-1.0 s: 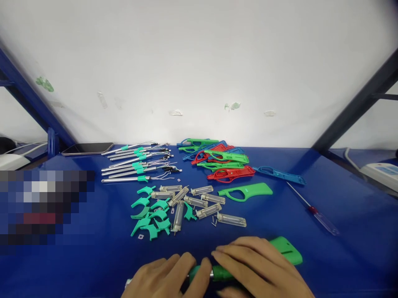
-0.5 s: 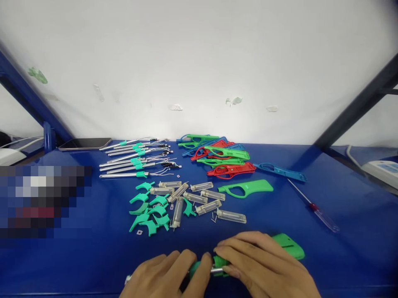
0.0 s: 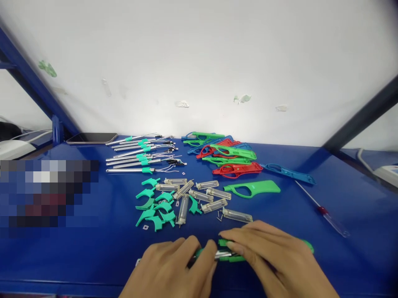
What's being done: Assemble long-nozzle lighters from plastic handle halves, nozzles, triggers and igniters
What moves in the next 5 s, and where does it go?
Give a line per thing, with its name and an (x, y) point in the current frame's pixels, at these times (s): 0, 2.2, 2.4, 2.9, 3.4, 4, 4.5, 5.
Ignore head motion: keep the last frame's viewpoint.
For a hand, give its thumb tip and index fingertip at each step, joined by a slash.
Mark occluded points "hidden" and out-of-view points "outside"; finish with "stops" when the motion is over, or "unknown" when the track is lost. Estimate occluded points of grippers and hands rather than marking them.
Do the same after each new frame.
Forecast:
green lighter body with metal nozzle: (220, 256) (217, 250) (217, 251) (217, 248) (217, 252) (216, 249) (214, 247) (214, 246)
left hand: (205, 255)/(210, 255) (196, 256)/(210, 244) (197, 254)/(210, 243) (197, 252)/(211, 241) (196, 259)/(212, 246) (209, 270)/(211, 247) (203, 252)/(209, 246) (208, 247)/(205, 249)
right hand: (238, 236)/(220, 242) (230, 235)/(217, 246) (232, 235)/(226, 256) (231, 238)/(226, 260) (230, 242)/(221, 260) (226, 251)/(218, 251) (227, 245)/(217, 242) (229, 243)/(221, 240)

